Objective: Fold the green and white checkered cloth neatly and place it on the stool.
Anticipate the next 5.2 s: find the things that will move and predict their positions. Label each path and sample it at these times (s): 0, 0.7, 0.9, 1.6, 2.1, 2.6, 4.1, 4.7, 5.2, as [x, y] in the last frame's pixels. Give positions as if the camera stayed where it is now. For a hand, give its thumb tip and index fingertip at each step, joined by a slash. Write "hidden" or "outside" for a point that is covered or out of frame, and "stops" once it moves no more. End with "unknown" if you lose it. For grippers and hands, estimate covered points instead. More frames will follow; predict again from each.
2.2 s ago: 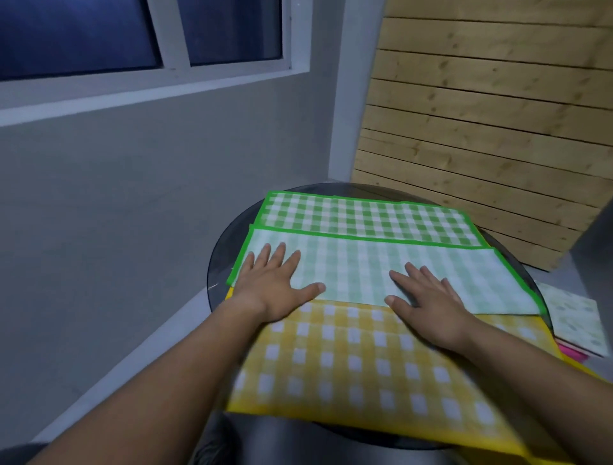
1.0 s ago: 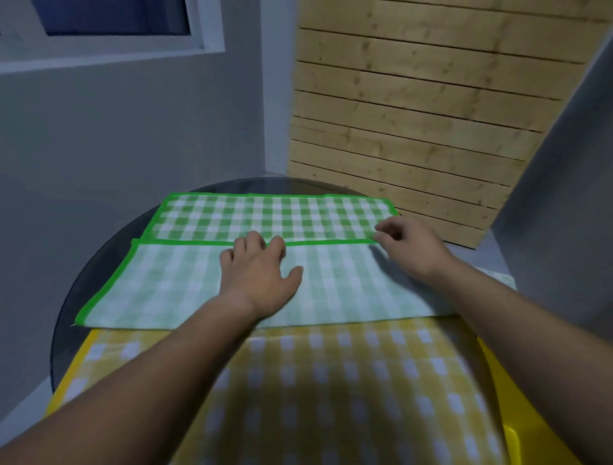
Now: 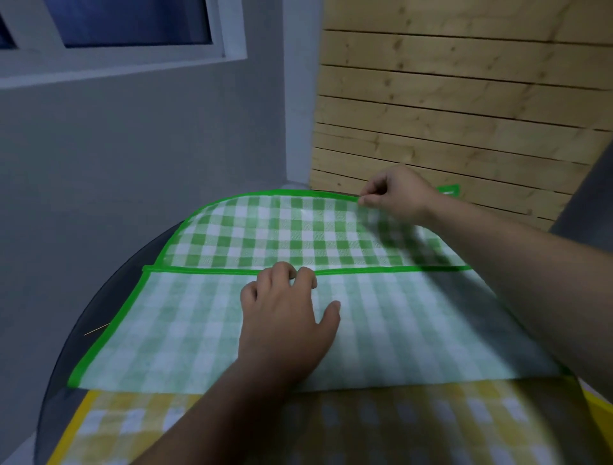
green and white checkered cloth: [314, 278] [320, 315] [337, 327] [333, 328] [323, 325] [323, 325] [323, 325] [323, 325] [324, 332]
left hand: [334, 300]/[313, 287] [359, 426]/[359, 384] [345, 397]/[344, 313] [327, 396]/[334, 336] [324, 395]/[335, 336] [307, 311]/[315, 261] [303, 302]/[293, 263] [309, 304]/[295, 265] [291, 295]/[276, 292]
right hand: [358, 202]/[361, 205] [404, 345]/[405, 348] [405, 384]/[413, 392] [409, 403]/[408, 406] [330, 313]/[324, 275] [333, 313]/[322, 274] [332, 315]/[324, 277] [453, 304]/[458, 271] [391, 337]/[391, 334]

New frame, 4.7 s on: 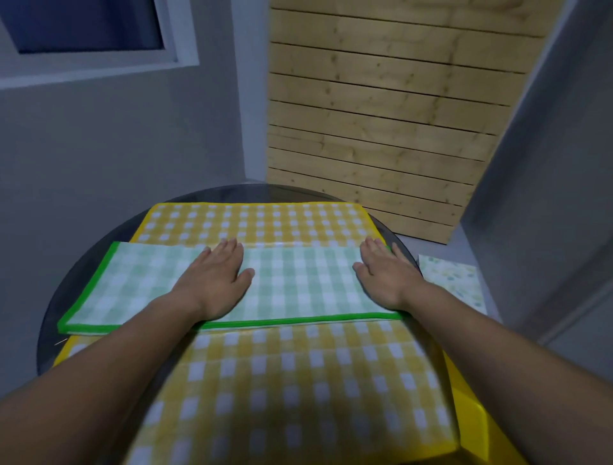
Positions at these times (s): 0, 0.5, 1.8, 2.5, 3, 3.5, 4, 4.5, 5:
green and white checkered cloth: [263, 284] [261, 285] [249, 310] [252, 320] [247, 317] [247, 279] [259, 256] stops
left hand: [250, 267]/[240, 240] [236, 261]/[224, 258] [255, 445]/[246, 411] outside/[246, 414] [255, 453]/[254, 416] [237, 315]/[242, 316] [239, 221]/[228, 223] [224, 282]/[208, 265] [222, 280]/[208, 254]
right hand: [356, 261]/[364, 239] [300, 277]/[307, 280] [277, 435]/[282, 400] outside/[288, 454] [281, 421]/[293, 431] [301, 333]/[299, 324] [310, 282]/[313, 285] [305, 271]/[312, 262] [298, 271]/[296, 269]

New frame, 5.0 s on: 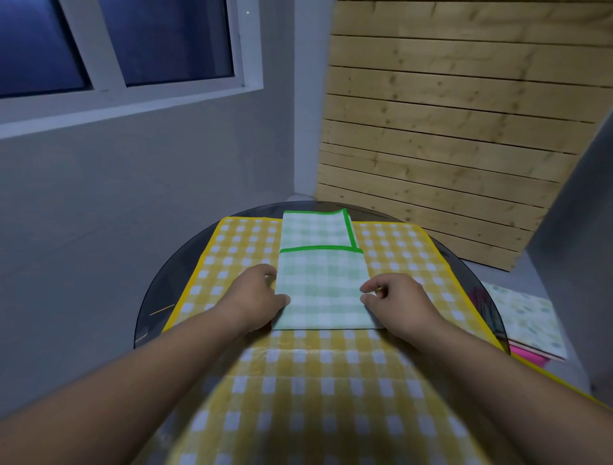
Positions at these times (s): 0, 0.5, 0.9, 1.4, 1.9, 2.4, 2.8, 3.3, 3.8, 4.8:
green and white checkered cloth: [323, 273] [321, 272] [323, 273] [322, 273] [322, 274] [320, 272] [317, 266] [328, 287] [323, 278] [318, 294]
left hand: [289, 295]/[275, 269] [284, 299]/[279, 299] [313, 313]/[307, 280] [308, 314]/[308, 281] [305, 335]/[307, 309] [305, 327]/[303, 313] [299, 300]/[300, 300] [288, 239]/[294, 253] [280, 301]/[267, 307] [304, 342]/[271, 327]
right hand: [363, 292]/[360, 290] [363, 292]/[360, 290] [353, 295]/[359, 285] [365, 312]/[357, 284] [349, 337]/[353, 328] [355, 318]/[355, 323] [363, 287]/[359, 294] [368, 313]/[358, 292] [358, 300]/[357, 279] [349, 323]/[367, 303]

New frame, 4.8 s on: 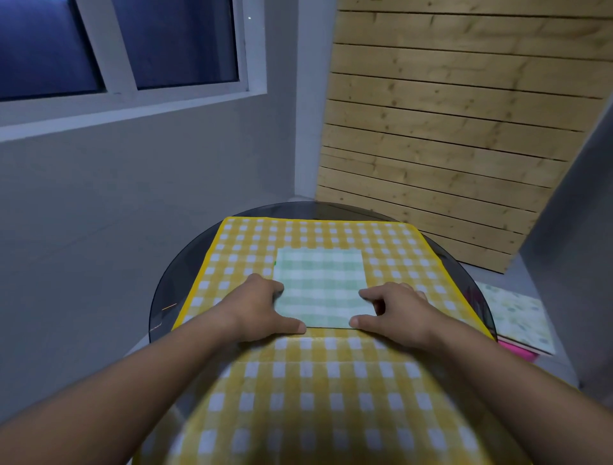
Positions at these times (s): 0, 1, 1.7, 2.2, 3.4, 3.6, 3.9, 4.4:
green and white checkered cloth: [321, 286] [320, 288] [321, 288] [325, 279] [553, 290] [534, 297] [515, 306] [512, 310]
left hand: [308, 329]/[277, 316] [316, 318]/[302, 276] [279, 287]/[262, 291] [288, 282]/[276, 274] [513, 282]/[509, 279] [501, 287]/[492, 282] [491, 304]/[474, 297] [508, 312]/[481, 306]
right hand: [349, 313]/[366, 296] [351, 305]/[352, 276] [370, 284]/[370, 285] [367, 278]/[368, 278] [596, 304]/[600, 307] [569, 310]/[573, 312] [547, 318]/[550, 321] [547, 322]/[552, 326]

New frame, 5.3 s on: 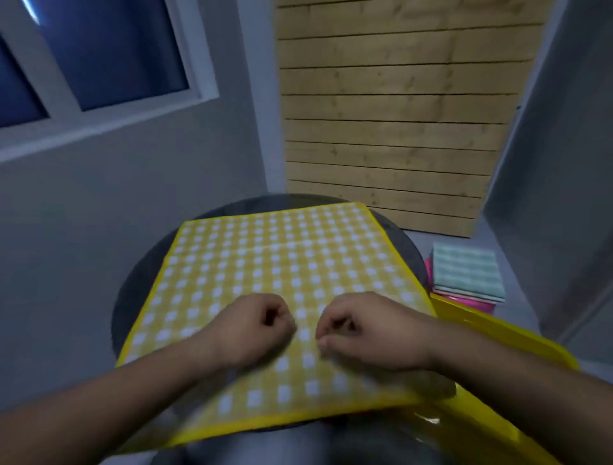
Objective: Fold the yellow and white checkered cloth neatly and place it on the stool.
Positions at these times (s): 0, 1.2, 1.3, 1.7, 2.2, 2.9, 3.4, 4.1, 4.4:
yellow and white checkered cloth: [283, 283] [291, 286] [290, 287] [286, 278] [288, 262] [300, 264] [295, 269] [291, 268] [288, 267]
left hand: [292, 325]/[286, 334] [268, 440]/[268, 395] [267, 443]/[268, 398] [262, 395]/[255, 384] [256, 250]/[244, 253] [268, 232]/[262, 240] [273, 242]/[269, 250] [262, 243]/[257, 251] [255, 243]/[253, 250]
right hand: [317, 339]/[317, 339] [279, 436]/[290, 423] [281, 428]/[291, 425] [273, 375]/[280, 376] [275, 259]/[289, 258] [314, 222]/[327, 218] [318, 236]/[324, 240] [315, 241]/[319, 245] [314, 241]/[320, 246]

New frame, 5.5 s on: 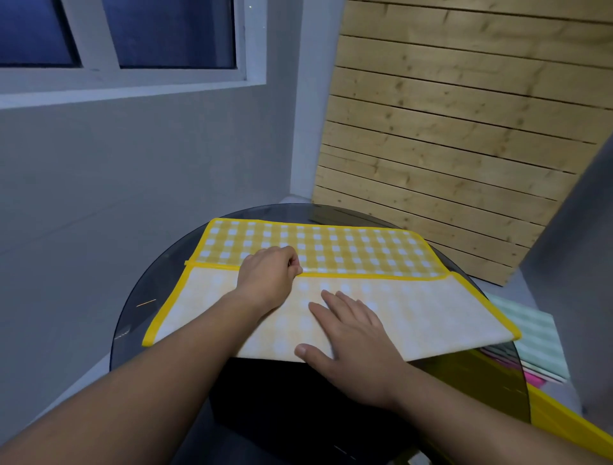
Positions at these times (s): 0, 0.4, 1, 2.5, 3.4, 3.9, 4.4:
yellow and white checkered cloth: [321, 286] [322, 287] [322, 287] [322, 287] [322, 287] [309, 282] [334, 275]
left hand: [296, 260]/[295, 267] [294, 322]/[300, 304] [225, 335]/[231, 296] [375, 336]/[367, 298] [342, 313]/[326, 286] [341, 314]/[325, 284] [337, 312]/[338, 304]
right hand: [301, 343]/[310, 299] [301, 343]/[309, 298] [300, 345]/[309, 301] [409, 340]/[408, 299] [336, 236]/[339, 235] [328, 226]/[336, 224] [358, 227]/[368, 231]

